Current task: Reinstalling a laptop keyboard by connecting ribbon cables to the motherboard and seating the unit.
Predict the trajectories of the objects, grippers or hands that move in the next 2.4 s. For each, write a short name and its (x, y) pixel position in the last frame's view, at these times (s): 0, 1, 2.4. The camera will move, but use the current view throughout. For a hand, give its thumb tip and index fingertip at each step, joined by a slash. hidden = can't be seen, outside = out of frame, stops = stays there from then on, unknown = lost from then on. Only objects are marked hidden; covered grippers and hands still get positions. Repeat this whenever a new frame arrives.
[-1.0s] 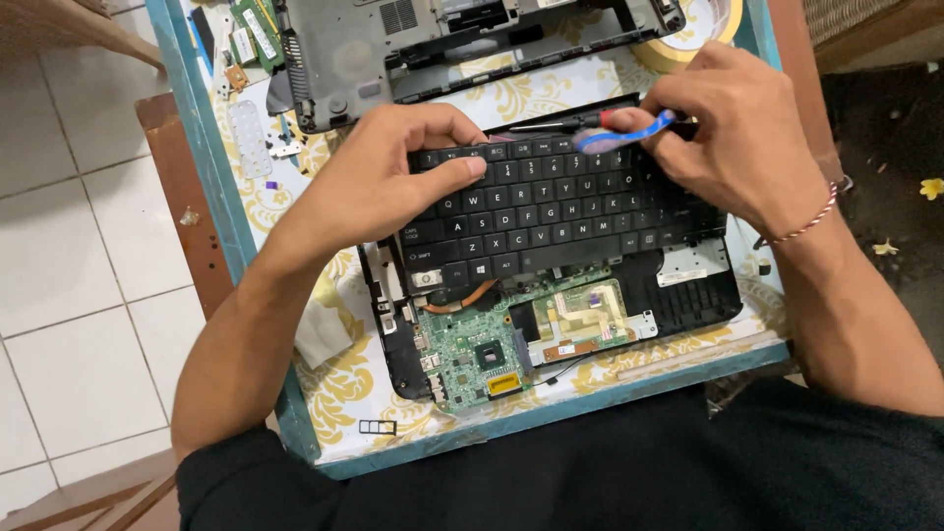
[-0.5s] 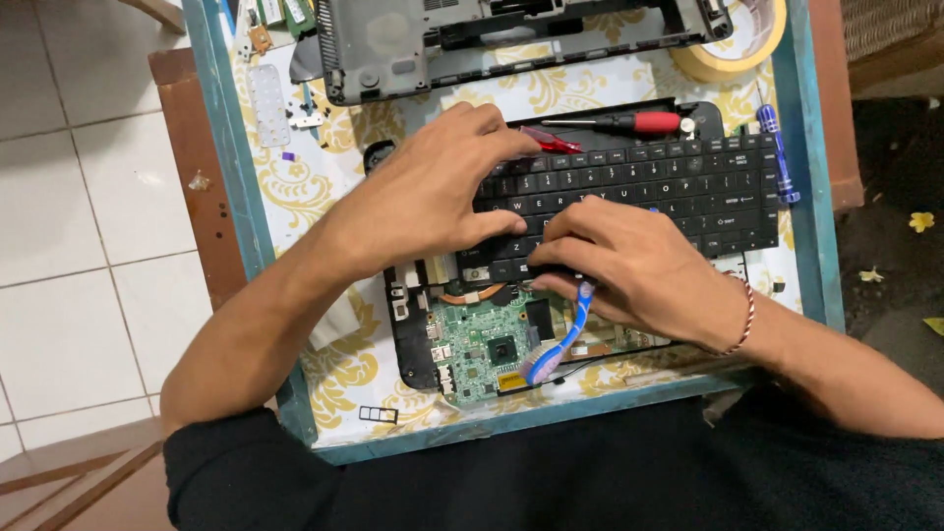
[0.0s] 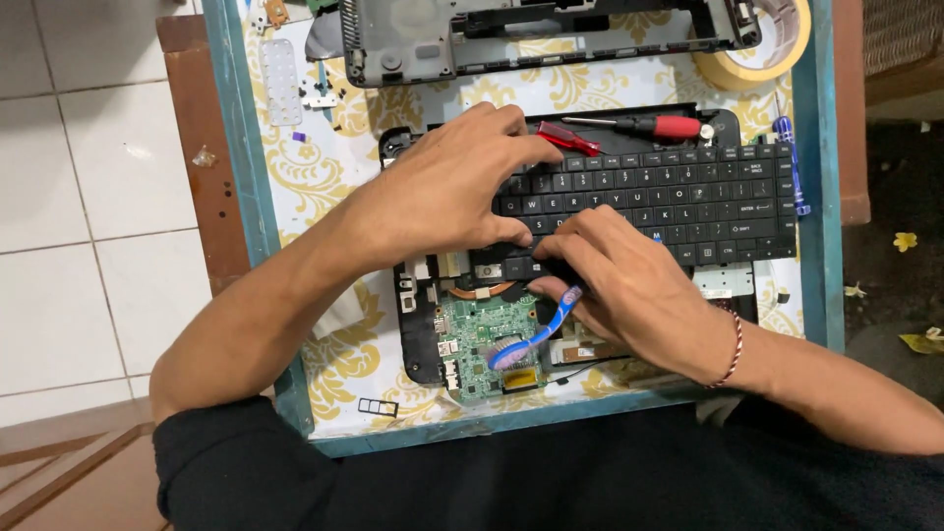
blue and white toothbrush: (544, 332) (513, 277) (656, 326)
right hand: (535, 286)/(543, 250) (543, 276)/(539, 259) (581, 227)/(598, 231)

